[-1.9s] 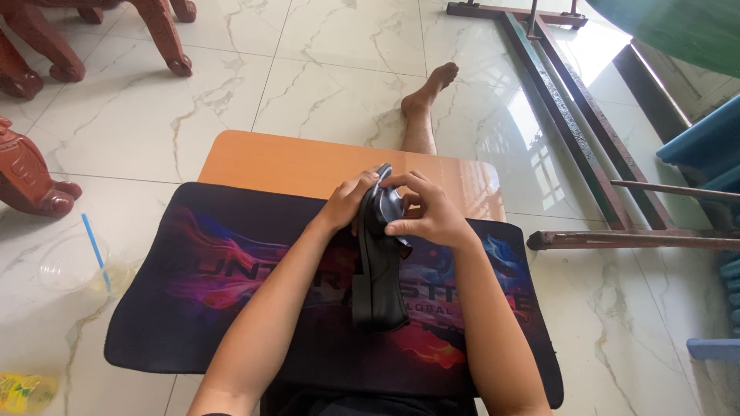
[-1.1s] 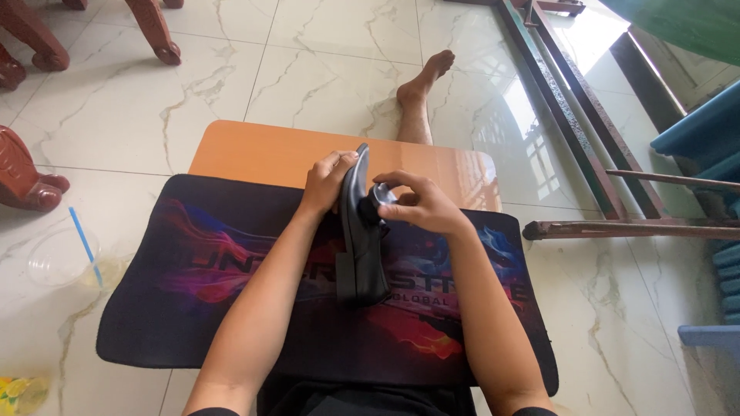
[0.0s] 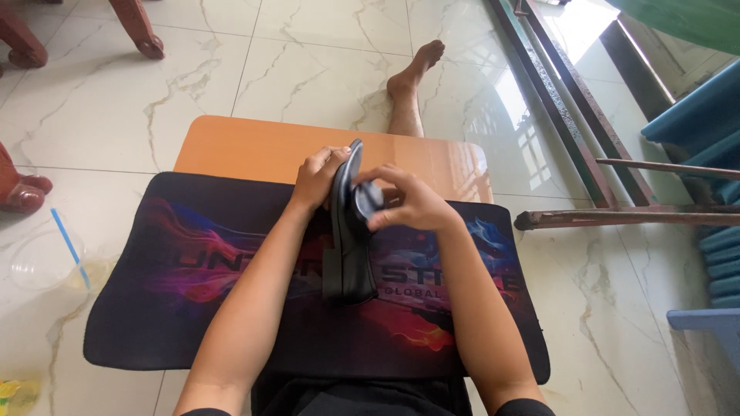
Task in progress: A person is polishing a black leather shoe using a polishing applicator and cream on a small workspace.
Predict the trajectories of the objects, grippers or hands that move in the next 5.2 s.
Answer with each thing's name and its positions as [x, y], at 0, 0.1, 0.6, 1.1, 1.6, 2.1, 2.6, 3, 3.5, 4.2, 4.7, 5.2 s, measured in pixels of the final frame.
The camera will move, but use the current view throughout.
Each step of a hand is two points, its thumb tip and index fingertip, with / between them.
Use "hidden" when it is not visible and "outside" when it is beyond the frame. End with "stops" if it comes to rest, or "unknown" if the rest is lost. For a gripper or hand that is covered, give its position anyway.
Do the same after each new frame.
black leather shoe: [348, 231] [348, 233] [348, 234] [348, 230] [347, 239] [339, 240] [333, 240] stops
oval black polish applicator: [368, 201] [370, 191] [364, 200] [373, 170] [368, 171] [365, 183] [365, 176] [354, 189] [366, 174] [367, 174] [363, 178] [361, 197]
left hand: [351, 148]/[350, 152] [350, 149]/[349, 152] [352, 149]/[352, 151] [352, 151]/[356, 153] [353, 154]/[360, 156] [350, 155]/[359, 162] [349, 157]/[358, 167] [350, 160]/[359, 172] [348, 159]/[356, 169] [347, 160]/[356, 171] [349, 158]/[358, 169] [351, 157]/[360, 166]
right hand: [368, 228]/[356, 179] [365, 215]/[363, 172] [361, 232]/[353, 175] [357, 186]/[386, 157] [355, 194]/[377, 160] [357, 213]/[374, 165] [356, 209]/[379, 177] [344, 228]/[369, 188] [352, 197]/[382, 177] [355, 200]/[383, 177] [352, 203]/[380, 179] [359, 219]/[379, 204]

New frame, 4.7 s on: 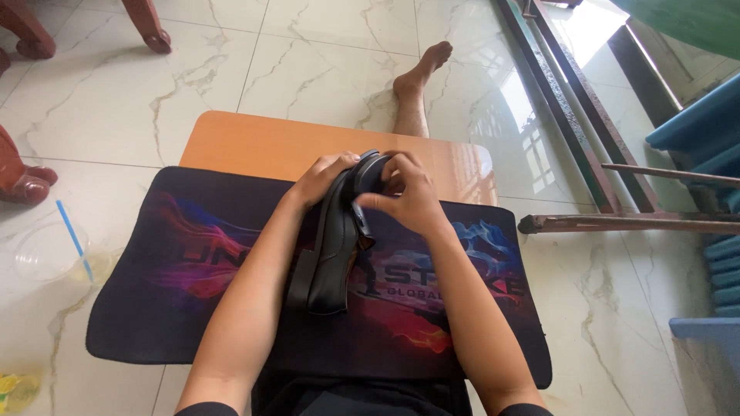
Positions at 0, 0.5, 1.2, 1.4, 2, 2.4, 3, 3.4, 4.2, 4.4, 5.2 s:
black leather shoe: [334, 238] [335, 238] [339, 232] [340, 232] [340, 235] [340, 233] [339, 239] [341, 238] [345, 235] [344, 235] [350, 226]
oval black polish applicator: [370, 176] [367, 195] [370, 208] [369, 204] [374, 201] [370, 204] [367, 200] [373, 181] [377, 171] stops
right hand: [358, 201]/[387, 177] [365, 216]/[385, 202] [373, 220]/[375, 189] [368, 215]/[377, 188] [368, 213]/[387, 204] [365, 216]/[384, 206] [363, 224]/[386, 203] [351, 200]/[384, 188] [362, 185]/[392, 177] [364, 176]/[392, 177] [367, 186]/[393, 181]

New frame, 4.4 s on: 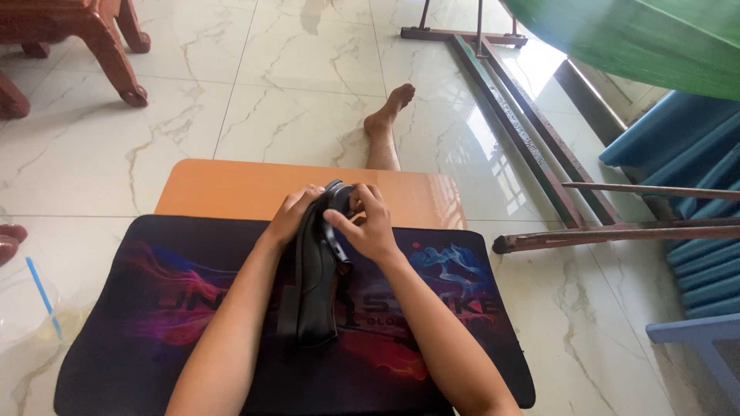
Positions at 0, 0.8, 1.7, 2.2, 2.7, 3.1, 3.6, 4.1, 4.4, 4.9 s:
black leather shoe: [314, 268] [320, 259] [326, 256] [326, 262] [334, 272] [334, 265] [337, 270] [334, 272] stops
oval black polish applicator: [340, 202] [341, 206] [346, 200] [353, 199] [368, 190] [355, 199] [364, 193] [353, 204] [349, 200] [343, 216]
left hand: [322, 189]/[329, 200] [320, 204]/[326, 192] [323, 201]/[330, 193] [329, 208]/[335, 196] [339, 207]/[352, 201] [328, 200]/[335, 191] [342, 194]/[342, 189] [338, 196]/[340, 189] [333, 195]/[339, 187] [330, 197]/[336, 185]
right hand: [328, 210]/[355, 208] [331, 219]/[356, 212] [348, 195]/[362, 205] [348, 200]/[363, 208] [364, 189]/[371, 170] [336, 210]/[350, 174] [354, 192]/[376, 182] [341, 211]/[353, 182] [348, 199]/[368, 189] [339, 224]/[355, 216]

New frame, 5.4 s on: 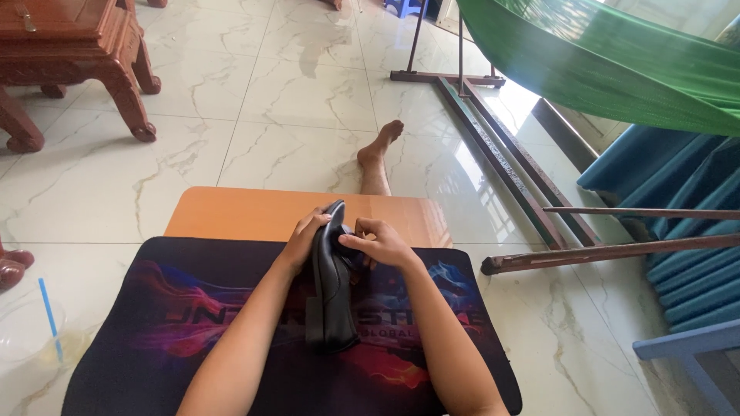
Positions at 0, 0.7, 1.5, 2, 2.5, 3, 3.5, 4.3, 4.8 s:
black leather shoe: [332, 281] [331, 280] [327, 282] [329, 281] [325, 284] [325, 281] [323, 279] [313, 266] [310, 266]
oval black polish applicator: [346, 240] [350, 253] [341, 225] [344, 225] [338, 257] [339, 232] [333, 247] [330, 297] [328, 293]
left hand: [330, 215]/[339, 206] [333, 216]/[342, 206] [330, 213]/[341, 209] [334, 209]/[343, 206] [331, 205]/[340, 205] [330, 205]/[338, 206] [328, 202]/[329, 201] [309, 195]/[307, 192] [309, 194]/[309, 191]
right hand: [345, 241]/[364, 244] [353, 263]/[369, 255] [346, 223]/[355, 202] [350, 222]/[350, 193] [341, 257]/[333, 220] [344, 227]/[343, 198] [337, 247]/[327, 211] [333, 297]/[306, 266] [332, 294]/[304, 259]

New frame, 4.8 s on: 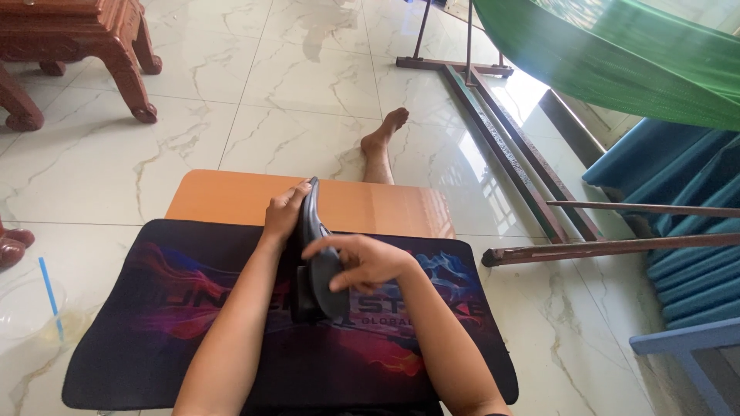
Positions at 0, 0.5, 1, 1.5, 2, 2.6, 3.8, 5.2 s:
black leather shoe: [311, 255] [315, 261] [315, 264] [314, 262] [313, 262] [312, 262] [301, 268] [303, 260]
oval black polish applicator: [328, 282] [314, 251] [323, 236] [329, 241] [332, 248] [332, 238] [338, 225] [340, 238]
left hand: [311, 183]/[311, 179] [312, 184]/[312, 181] [316, 184]/[315, 182] [317, 184]/[320, 184] [318, 186]/[324, 184] [317, 188]/[326, 186] [314, 209]/[323, 214] [306, 207]/[320, 194]
right hand: [332, 283]/[305, 248] [319, 247]/[308, 212] [329, 233]/[321, 204] [334, 236]/[327, 206] [334, 244]/[326, 215] [334, 234]/[327, 206] [342, 222]/[342, 187] [346, 229]/[336, 199]

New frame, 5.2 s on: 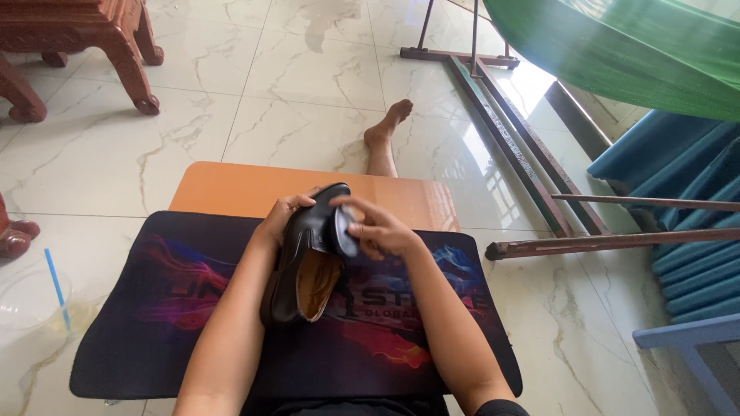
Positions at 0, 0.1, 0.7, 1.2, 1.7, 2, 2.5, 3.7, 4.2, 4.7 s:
black leather shoe: [306, 254] [305, 257] [305, 262] [301, 263] [297, 250] [305, 271] [302, 262] [308, 238] [303, 231] [320, 241]
oval black polish applicator: [343, 232] [342, 223] [342, 221] [339, 244] [323, 240] [351, 216] [341, 223] [335, 294] [324, 259] [322, 255]
left hand: [309, 200]/[323, 188] [313, 206]/[331, 188] [323, 201]/[331, 195] [317, 198]/[325, 194] [302, 167]/[304, 169] [340, 184]/[343, 192] [329, 171]/[327, 183] [318, 179]/[304, 183] [304, 171]/[289, 178] [323, 179]/[310, 183]
right hand: [349, 223]/[340, 193] [349, 217]/[342, 186] [347, 215]/[341, 190] [344, 238]/[331, 209] [329, 234]/[321, 197] [358, 208]/[349, 180] [348, 216]/[341, 181] [338, 298]/[308, 267] [330, 253]/[313, 222] [329, 250]/[311, 216]

